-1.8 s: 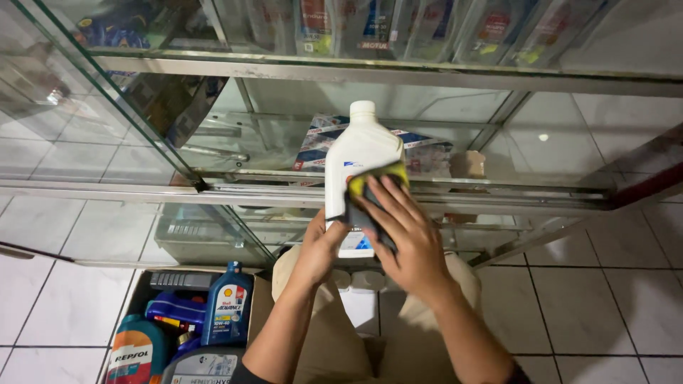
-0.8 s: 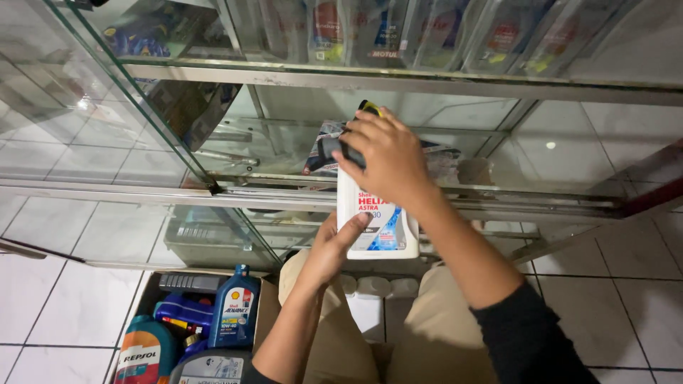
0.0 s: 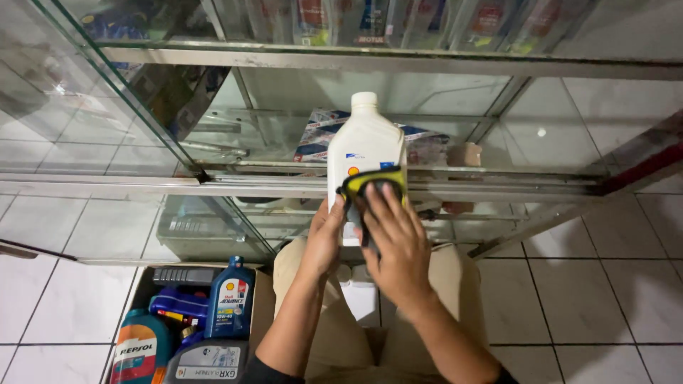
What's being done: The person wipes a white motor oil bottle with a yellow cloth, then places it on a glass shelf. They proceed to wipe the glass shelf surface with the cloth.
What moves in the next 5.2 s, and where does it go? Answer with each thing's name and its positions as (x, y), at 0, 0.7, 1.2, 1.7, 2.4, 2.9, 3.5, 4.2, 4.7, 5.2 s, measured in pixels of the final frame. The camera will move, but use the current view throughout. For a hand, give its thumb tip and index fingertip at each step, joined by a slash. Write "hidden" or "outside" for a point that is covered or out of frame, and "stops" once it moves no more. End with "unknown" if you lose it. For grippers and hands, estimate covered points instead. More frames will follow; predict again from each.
white Shell Helix motor oil bottle: (366, 171) (374, 193) (381, 218) (405, 225) (397, 235) (397, 232) (404, 239) (395, 203) (371, 208) (372, 219)
yellow and grey cloth: (371, 194) (382, 254) (474, 237) (464, 240) (426, 210) (383, 205) (437, 162) (458, 242) (382, 295) (397, 197)
left hand: (338, 195)/(350, 194) (352, 221)/(376, 217) (378, 254)/(387, 234) (398, 269)/(397, 244) (383, 280)/(379, 230) (384, 280)/(370, 250) (387, 268)/(382, 243) (367, 228)/(372, 221) (348, 276)/(355, 222) (344, 260)/(368, 255)
right hand: (360, 233)/(360, 205) (357, 287)/(361, 273) (413, 254)/(462, 244) (460, 226)/(444, 231) (412, 243)/(400, 210) (360, 230)/(362, 212) (440, 159)/(433, 150) (425, 274)/(427, 235) (377, 357)/(362, 287) (396, 209)/(400, 170)

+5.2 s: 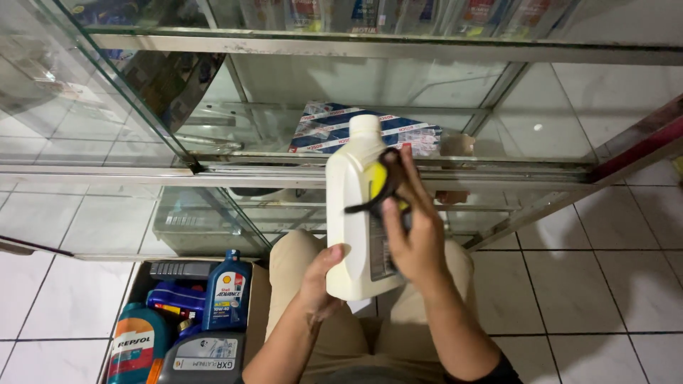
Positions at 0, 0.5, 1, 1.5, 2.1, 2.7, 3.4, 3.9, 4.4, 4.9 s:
white Shell Helix motor oil bottle: (365, 211) (345, 193) (354, 203) (351, 178) (343, 183) (362, 217) (315, 213) (361, 178) outside outside
yellow and grey cloth: (386, 187) (358, 269) (379, 200) (329, 218) (366, 175) (345, 198) (386, 146) (434, 145) stops
left hand: (338, 251)/(362, 247) (301, 229)/(350, 216) (321, 232)/(356, 216) (308, 212)/(337, 209) (306, 207)/(338, 203) (336, 247)/(354, 243) (328, 268)/(302, 202) (399, 265)/(322, 186) outside outside
right hand: (385, 199)/(390, 159) (336, 291)/(318, 287) (385, 212)/(382, 186) (303, 256)/(286, 224) (355, 190)/(380, 154) (335, 204)/(334, 171) (388, 157)/(396, 100) (364, 237)/(411, 154) outside outside

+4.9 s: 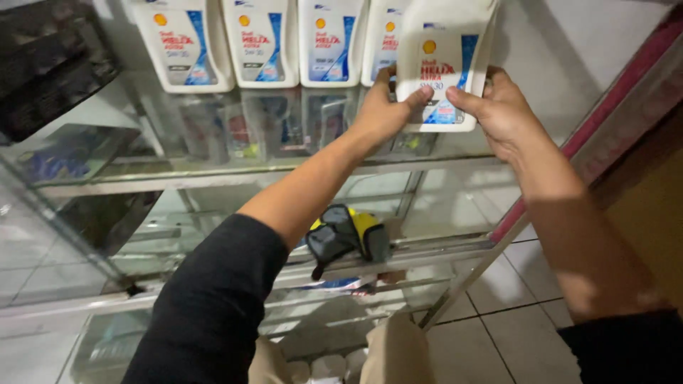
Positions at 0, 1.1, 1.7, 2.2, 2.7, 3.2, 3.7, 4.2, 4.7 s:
white Shell Helix motor oil bottle: (443, 59) (477, 52) (476, 54) (475, 54) (474, 53) (451, 77) stops
yellow and grey cloth: (346, 237) (346, 237) (346, 237) (346, 237) (346, 237) (346, 237) (346, 237) (318, 245) (328, 214)
left hand: (427, 91)/(401, 69) (440, 92)/(433, 84) (444, 107)/(437, 82) (444, 111)/(437, 88) (438, 107)/(435, 86) (432, 72)/(432, 35) (228, 327)/(208, 313) (214, 333)/(199, 318) (202, 239)/(175, 225)
right hand: (455, 95)/(468, 73) (484, 87)/(508, 73) (484, 89)/(515, 66) (491, 91)/(510, 71) (489, 92)/(508, 72) (491, 84)/(511, 68) (509, 97)/(503, 82) (317, 255)/(306, 235) (324, 225)/(330, 206)

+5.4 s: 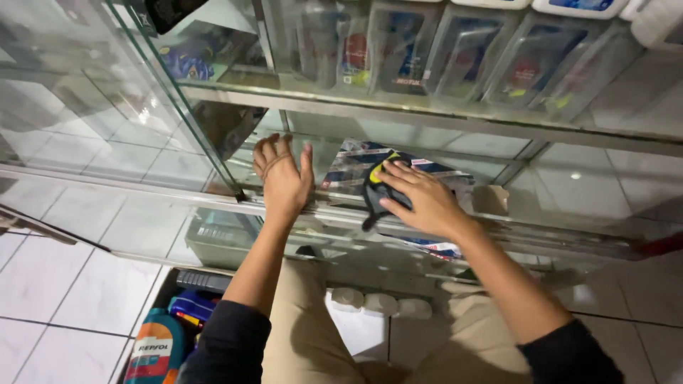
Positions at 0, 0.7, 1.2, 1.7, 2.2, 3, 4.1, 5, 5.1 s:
yellow and grey cloth: (386, 187) (322, 157) (310, 165) (514, 144) (417, 171) (578, 164) (550, 184) (556, 177) (550, 171)
left hand: (310, 149)/(290, 137) (308, 141)/(299, 126) (308, 143)/(291, 125) (322, 157)/(299, 133) (382, 167)/(361, 137) (401, 168)/(378, 137) (353, 176)/(342, 147) (363, 166)/(339, 141) (365, 164)/(340, 141)
right hand: (384, 202)/(378, 174) (328, 154)/(328, 143) (305, 162)/(309, 155) (491, 150)/(516, 155) (411, 182)/(425, 160) (564, 159)/(589, 147) (548, 187)/(578, 168) (560, 171)/(580, 172) (546, 170)/(570, 172)

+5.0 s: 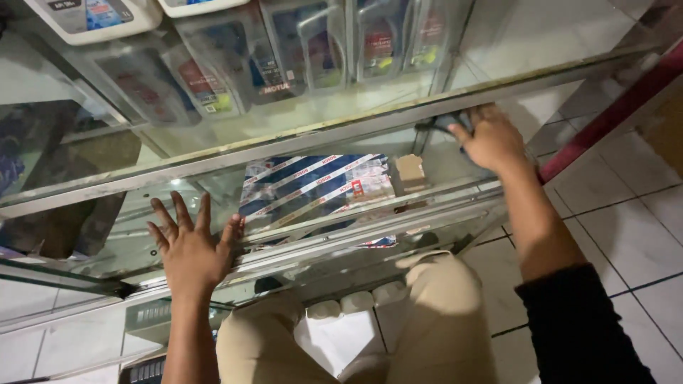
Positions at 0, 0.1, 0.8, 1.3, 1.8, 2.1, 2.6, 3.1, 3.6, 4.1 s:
yellow and grey cloth: (454, 126) (447, 121) (417, 106) (254, 229) (274, 128) (242, 226) (251, 217) (204, 199) (160, 177) (174, 157)
left hand: (238, 217)/(205, 196) (239, 217)/(204, 197) (231, 228)/(198, 210) (208, 231)/(188, 210) (184, 229)/(169, 213) (190, 236)/(174, 219) (202, 236)/(179, 223) (193, 233)/(163, 219) stops
right hand: (447, 129)/(467, 119) (436, 130)/(460, 121) (401, 127)/(416, 149) (270, 244)/(252, 223) (280, 156)/(282, 162) (253, 239)/(231, 221) (269, 229)/(254, 202) (216, 225)/(205, 189) (160, 179)/(163, 167) (168, 175)/(164, 148)

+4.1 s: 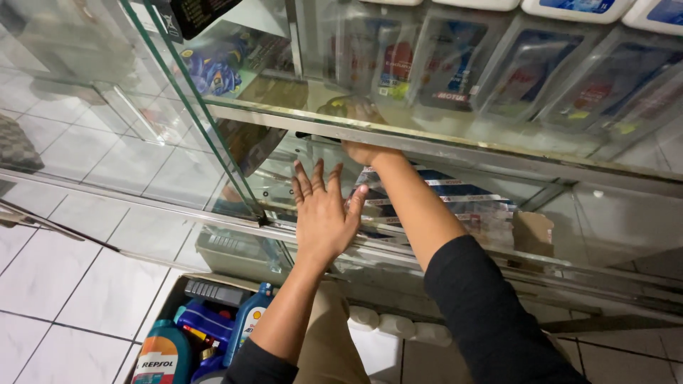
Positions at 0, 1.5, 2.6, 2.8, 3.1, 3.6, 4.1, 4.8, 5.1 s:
yellow and grey cloth: (344, 115) (360, 159) (630, 218) (512, 199) (395, 194) (647, 224) (487, 223) (551, 204) (582, 228)
left hand: (367, 189)/(338, 168) (345, 184)/(314, 154) (393, 192)/(353, 156) (410, 196)/(365, 158) (397, 195)/(364, 158) (404, 198)/(372, 156) (472, 214)/(446, 167) (482, 221)/(451, 169) (482, 224)/(457, 175)
right hand: (332, 129)/(340, 104) (375, 172)/(383, 155) (628, 234)/(650, 222) (501, 210)/(511, 199) (395, 216)/(398, 198) (653, 229)/(675, 217) (495, 225)/(494, 209) (553, 203)/(556, 214) (603, 231)/(602, 232)

